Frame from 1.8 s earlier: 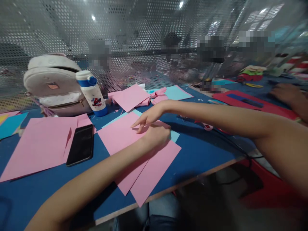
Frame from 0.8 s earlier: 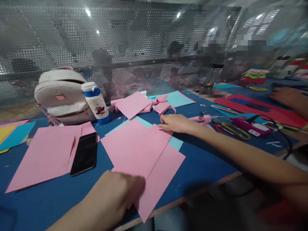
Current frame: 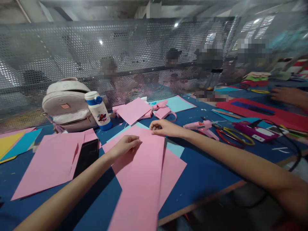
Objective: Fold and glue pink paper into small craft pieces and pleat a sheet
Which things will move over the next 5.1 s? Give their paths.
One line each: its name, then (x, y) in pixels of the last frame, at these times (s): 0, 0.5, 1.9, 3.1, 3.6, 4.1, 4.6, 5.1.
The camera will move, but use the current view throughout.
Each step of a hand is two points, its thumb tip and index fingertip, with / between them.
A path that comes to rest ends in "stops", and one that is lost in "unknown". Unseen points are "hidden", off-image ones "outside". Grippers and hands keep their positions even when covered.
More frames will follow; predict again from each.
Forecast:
long folded pink paper sheet: (143, 175) (156, 171) (144, 156) (142, 153) (144, 154) (144, 156) (147, 158) (148, 160)
left hand: (144, 140)/(139, 147) (139, 139)/(134, 153) (129, 137)/(127, 150) (126, 135)/(125, 147) (128, 137)/(127, 150) (127, 137)/(125, 151) (129, 138)/(127, 151) (132, 140)/(128, 154)
right hand: (151, 134)/(151, 132) (140, 130)/(140, 130) (144, 129)/(146, 138) (146, 131)/(139, 134) (142, 141)/(142, 141) (141, 132)/(150, 141) (142, 130)/(148, 138) (142, 128)/(148, 136)

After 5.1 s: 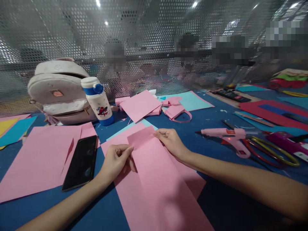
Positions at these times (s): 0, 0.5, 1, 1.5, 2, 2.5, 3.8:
long folded pink paper sheet: (157, 175) (157, 175) (157, 176) (156, 175) (153, 169) (154, 170) (156, 167)
left hand: (138, 145)/(131, 162) (138, 147)/(133, 162) (139, 148)/(132, 165) (139, 148)/(129, 162) (133, 142)/(126, 157) (132, 141)/(127, 156) (139, 145)/(132, 159)

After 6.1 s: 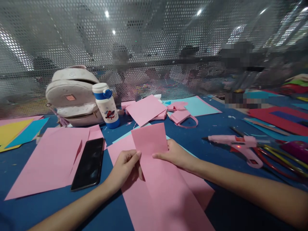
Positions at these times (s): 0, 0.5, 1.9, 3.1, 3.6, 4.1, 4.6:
long folded pink paper sheet: (165, 177) (165, 179) (167, 181) stops
left hand: (145, 150)/(141, 167) (137, 143)/(134, 161) (143, 148)/(138, 162) (144, 149)/(147, 146) (142, 150)/(145, 143) (144, 150)/(145, 142) (142, 150)/(145, 145)
right hand: (150, 156)/(149, 146) (155, 168)/(147, 157) (153, 156)/(151, 151) (154, 158)/(150, 147) (153, 158)/(150, 147) (152, 157)/(150, 147) (151, 156)/(149, 145)

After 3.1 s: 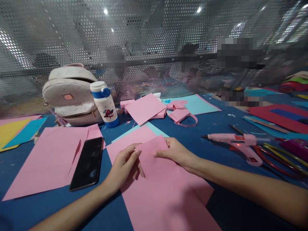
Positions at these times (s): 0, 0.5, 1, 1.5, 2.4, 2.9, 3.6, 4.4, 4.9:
long folded pink paper sheet: (168, 182) (168, 181) (168, 182) (167, 182) (168, 182) (167, 182) (171, 184) (172, 183) (166, 171)
left hand: (143, 148)/(146, 145) (141, 149)/(144, 141) (143, 149)/(144, 141) (141, 149)/(144, 144) (145, 150)/(142, 165) (144, 150)/(142, 166) (145, 151)/(142, 168) (148, 180)/(154, 172) (144, 187)/(154, 184)
right hand: (153, 157)/(149, 146) (152, 157)/(149, 145) (151, 156)/(149, 146) (150, 155)/(148, 144) (150, 152)/(149, 143) (150, 151)/(149, 142) (152, 146)/(150, 139) (141, 141)/(145, 142) (139, 149)/(141, 150)

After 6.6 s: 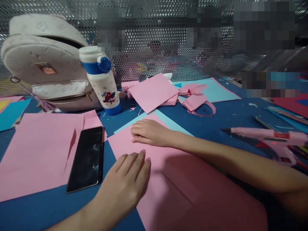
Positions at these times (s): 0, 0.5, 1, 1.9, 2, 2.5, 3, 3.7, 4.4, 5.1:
long folded pink paper sheet: (189, 175) (182, 166) (181, 167) (182, 167) (182, 167) (186, 171) (189, 175) stops
left hand: (142, 172)/(150, 160) (140, 170)/(147, 155) (143, 166)/(146, 151) (140, 167)/(146, 151) (140, 168)/(146, 152) (144, 172)/(154, 158) (148, 176)/(158, 162) (145, 177)/(158, 163) (146, 176)/(160, 164) (149, 175)/(159, 163)
right hand: (131, 141)/(138, 140) (134, 137)/(139, 139) (133, 137)/(137, 139) (133, 138)/(136, 139) (133, 138)/(136, 139) (132, 140)/(136, 139) (132, 140)/(136, 139) (132, 140)/(136, 139) (132, 139)/(136, 139) (135, 136)/(137, 139)

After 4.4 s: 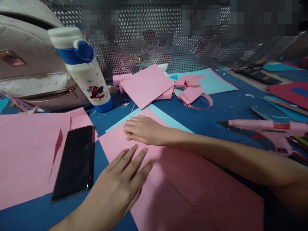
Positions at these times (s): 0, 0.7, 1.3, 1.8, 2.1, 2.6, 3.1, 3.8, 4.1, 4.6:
long folded pink paper sheet: (186, 174) (184, 173) (184, 172) (184, 172) (182, 171) (181, 170) (181, 171) (183, 173) (186, 175) (190, 179)
left hand: (140, 177)/(155, 163) (143, 176)/(154, 161) (143, 177)/(153, 161) (142, 176)/(153, 161) (141, 177)/(153, 161) (140, 177)/(152, 161) (141, 177)/(152, 161) (140, 177)/(152, 162) (140, 177)/(154, 163) (164, 182)/(168, 179)

